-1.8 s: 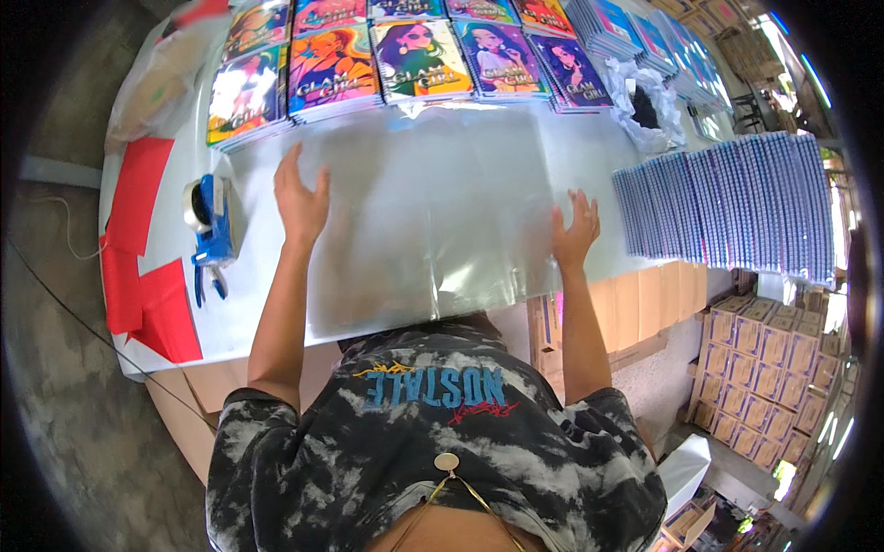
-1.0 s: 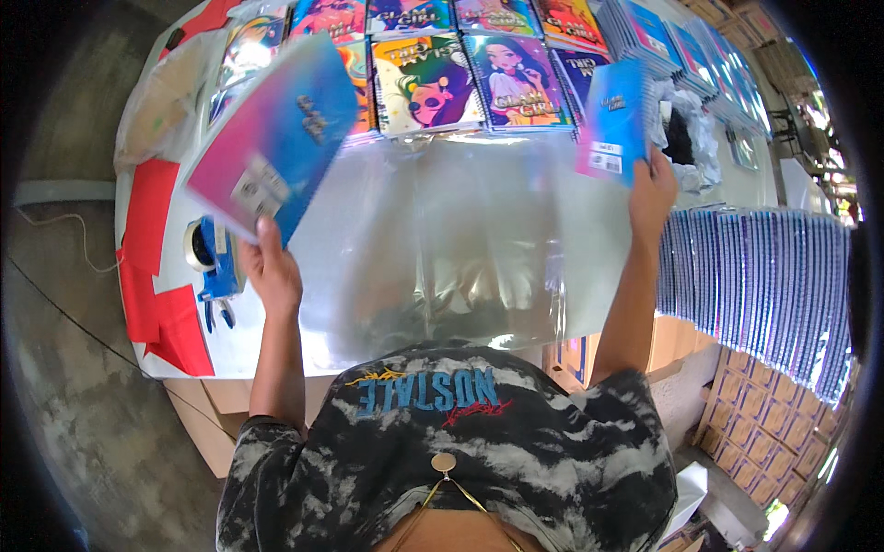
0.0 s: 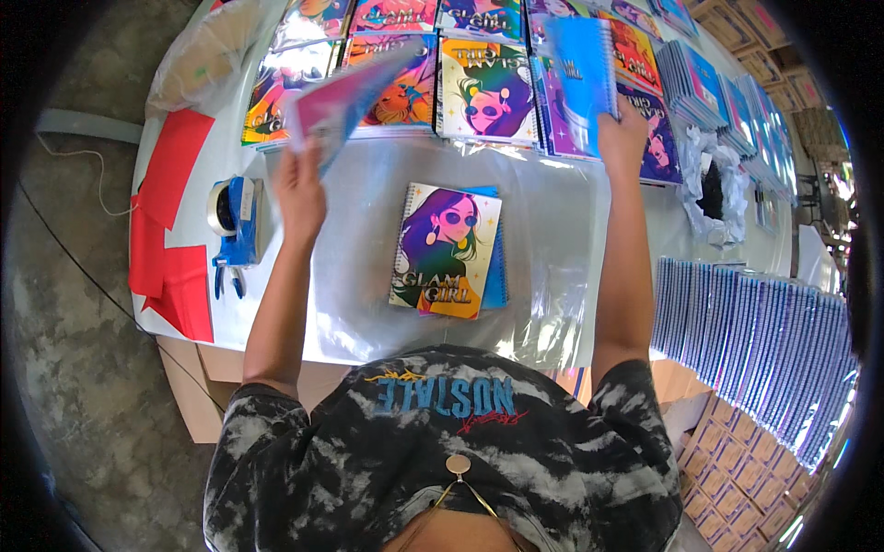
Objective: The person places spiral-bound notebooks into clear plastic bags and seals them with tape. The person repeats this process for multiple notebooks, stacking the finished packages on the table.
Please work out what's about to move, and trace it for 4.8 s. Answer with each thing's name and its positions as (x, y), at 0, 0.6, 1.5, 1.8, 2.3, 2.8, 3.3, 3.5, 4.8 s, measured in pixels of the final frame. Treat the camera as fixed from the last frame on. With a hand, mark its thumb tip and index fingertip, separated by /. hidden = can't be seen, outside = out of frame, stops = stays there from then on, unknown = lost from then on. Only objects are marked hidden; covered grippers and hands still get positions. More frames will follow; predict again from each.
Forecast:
lilac spiral notebook: (581, 83) (480, 250) hidden hidden hidden hidden hidden hidden hidden
orange spiral notebook with blonde girl: (345, 103) (392, 234) (392, 234) (392, 234) (392, 234) (392, 234) hidden hidden hidden
navy and teal spiral notebook: (481, 17) (481, 17) (481, 17) (480, 9) outside (726, 171) (472, 242) (478, 256) hidden
spiral notebook with girl in yellow headband: (315, 18) (315, 18) (315, 18) (312, 20) (426, 10) (420, 115) (340, 212) (414, 251) (383, 204)
light blue spiral notebook with pink girl: (394, 14) (394, 14) (394, 14) (394, 14) outside (393, 8) (328, 83) hidden hidden
green and lavender spiral notebook: (566, 30) (566, 30) (566, 30) (566, 30) (566, 30) (566, 30) (566, 30) (566, 30) (435, 266)
left hand: (310, 142)/(319, 135) (337, 157)/(321, 111) (355, 98)/(362, 73) (305, 31)/(270, 22) (404, 12)/(372, 12) (355, 135)/(350, 137) (290, 258)/(288, 231) (382, 284)/(360, 278) (419, 276)/(405, 237)
right hand: (589, 107)/(588, 92) (521, 229)/(518, 188) (581, 72)/(579, 53) (437, 13)/(480, 4) (577, 16)/(592, 5) (718, 212)/(743, 201) (498, 257)/(468, 249) (545, 80)/(547, 64) (640, 56)/(629, 37)

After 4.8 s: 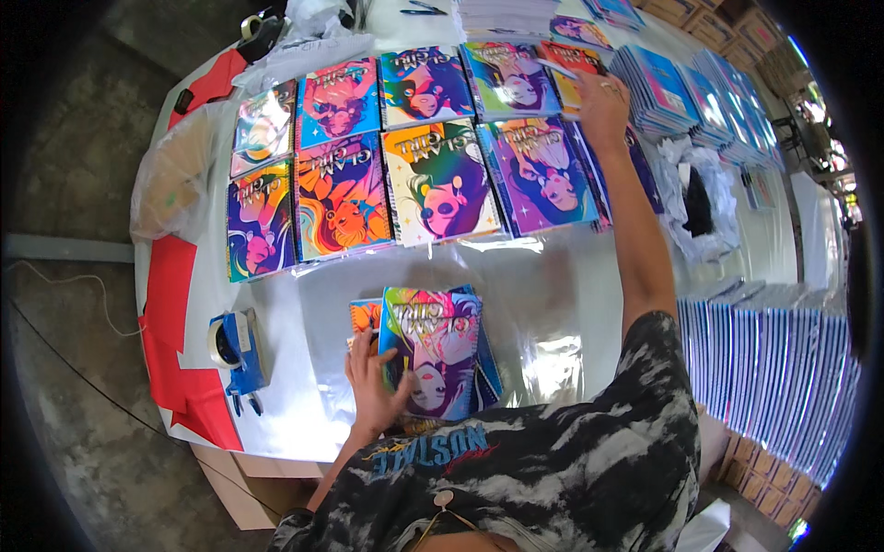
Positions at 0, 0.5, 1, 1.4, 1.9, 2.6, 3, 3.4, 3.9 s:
clear plastic wrapping sheet: (442, 338) (442, 338) (442, 338) (442, 338) (442, 338) (442, 338) (447, 338) (443, 354) (433, 358)
green and lavender spiral notebook: (431, 352) (442, 298) (497, 327) hidden hidden hidden hidden hidden hidden
red-orange spiral notebook with blue-pink back: (573, 72) (399, 358) (415, 426) (436, 451) (452, 406) (435, 372) stops
left hand: (411, 376)/(390, 346) (383, 361)/(345, 337) (393, 408)/(363, 362) (425, 449)/(372, 365) (439, 405)/(425, 374) (363, 343)/(351, 340) (349, 337)/(329, 326) (360, 383)/(358, 385) (413, 375)/(406, 379)
right hand: (587, 88)/(571, 70) (466, 357)/(482, 338) (458, 432)/(480, 372) (462, 449)/(497, 364) (458, 403)/(473, 360) (526, 330)/(535, 332) (545, 338)/(557, 324) (554, 337)/(552, 341) (473, 351)/(470, 359)

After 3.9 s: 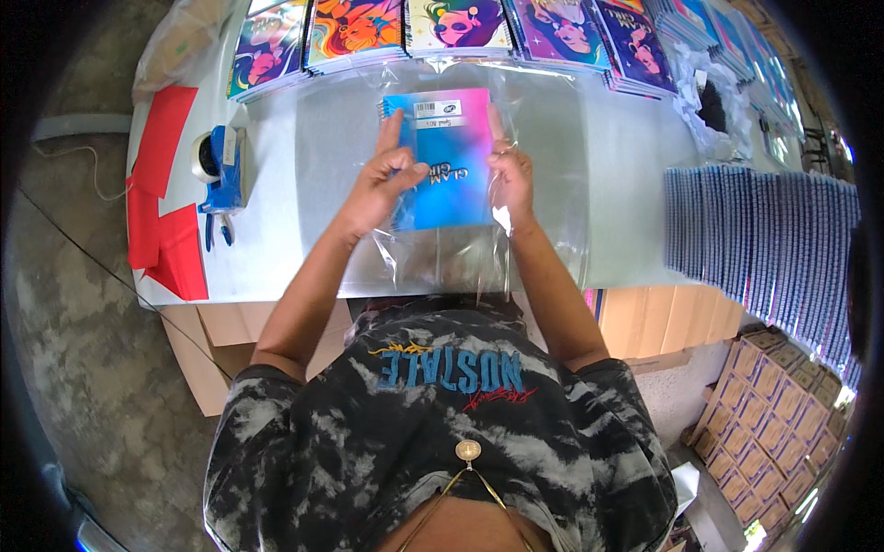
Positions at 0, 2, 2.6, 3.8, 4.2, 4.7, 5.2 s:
blue tape dispenser: (221, 168) (221, 168) (268, 168) (262, 183) stops
clear plastic wrapping sheet: (442, 179) (472, 174) (460, 173) (476, 180) stops
left hand: (423, 169)/(413, 179) (291, 188)/(237, 173) (257, 179)/(264, 195) (420, 157)/(419, 127) stops
right hand: (492, 157)/(487, 167) (454, 193)/(454, 195) (448, 184)/(438, 127) (588, 148)/(583, 151) (617, 129)/(599, 146) (613, 151)/(602, 146) (586, 157)/(584, 153)

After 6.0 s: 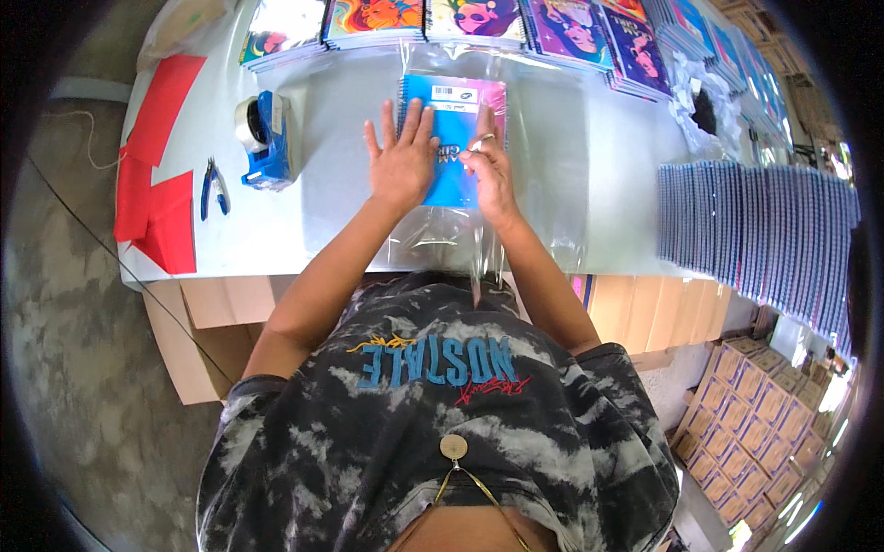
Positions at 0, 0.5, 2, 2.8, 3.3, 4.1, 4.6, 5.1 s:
clear plastic wrapping sheet: (450, 159) (452, 160) (449, 152) (435, 118) (441, 117) stops
red-orange spiral notebook with blue-pink back: (452, 141) (452, 141) (450, 140) (438, 149) (437, 142) (446, 145) (428, 152) (440, 151)
left hand: (431, 141)/(427, 110) (439, 174)/(434, 133) (396, 109)/(374, 111) (356, 72)/(382, 76) (346, 91)/(348, 47) (462, 143)/(449, 94) (435, 30)/outside (399, 167)/(425, 158)
right hand: (465, 153)/(462, 161) (437, 161)/(443, 168) (451, 142)/(493, 73) (495, 77)/(489, 74) (516, 103)/(563, 62) (470, 118)/(522, 80) (453, 131)/(437, 98) (454, 134)/(446, 131)

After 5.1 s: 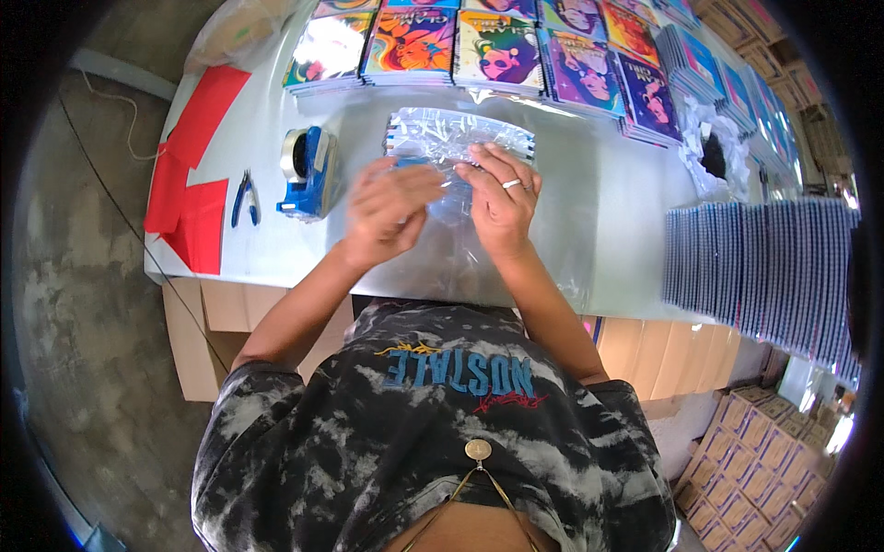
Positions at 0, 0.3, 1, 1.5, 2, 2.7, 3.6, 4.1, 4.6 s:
clear plastic wrapping sheet: (459, 155) (458, 157) (462, 154) (454, 162) (443, 168) (457, 163) (433, 145) (463, 142) (469, 134)
red-orange spiral notebook with blue-pink back: (453, 186) (449, 181) (453, 189) (442, 185) (443, 186) (458, 199) (444, 156) (463, 169) (463, 169)
left hand: (417, 199)/(441, 192) (290, 186)/(297, 197) (394, 154)/(416, 166) (428, 185)/(416, 210) (296, 183)/(297, 192) (429, 150)/(449, 165) (390, 176)/(430, 152) (430, 42)/(405, 30) (385, 119)/(366, 83)
right hand: (469, 173)/(461, 170) (473, 170)/(465, 172) (475, 172)/(465, 176) (464, 187)/(445, 144) (491, 173)/(458, 132) (488, 169)/(483, 101) (490, 162)/(516, 90) (530, 27)/(534, 44) (620, 71)/(606, 60)

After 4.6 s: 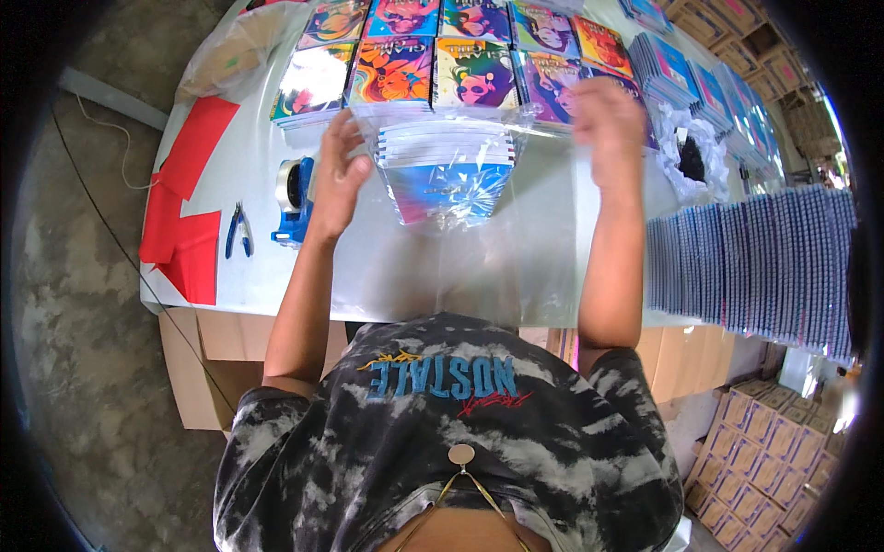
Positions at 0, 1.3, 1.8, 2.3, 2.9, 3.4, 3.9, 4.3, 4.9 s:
clear plastic wrapping sheet: (447, 163) (425, 168) (428, 161) (426, 157) (427, 158) (425, 168) (429, 162) (422, 181) (632, 212)
red-orange spiral notebook with blue-pink back: (446, 193) (404, 203) (405, 199) (406, 194) (416, 180) (415, 191) (420, 195) (418, 209) hidden
left hand: (368, 153)/(350, 117) (386, 166)/(363, 131) (442, 180)/(435, 152) (415, 71)/(420, 70) (417, 217)/(424, 217) (281, 218)/(293, 224) (353, 176)/(373, 192) (416, 208)/(405, 231) (537, 114)/(540, 96)
right hand: (587, 91)/(574, 81) (403, 199)/(407, 157) (466, 168)/(473, 130) (429, 183)/(423, 157) (444, 169)/(440, 168) (446, 174)/(447, 181) (446, 178)/(447, 184) (446, 204)/(421, 171) (645, 319)/(647, 304)

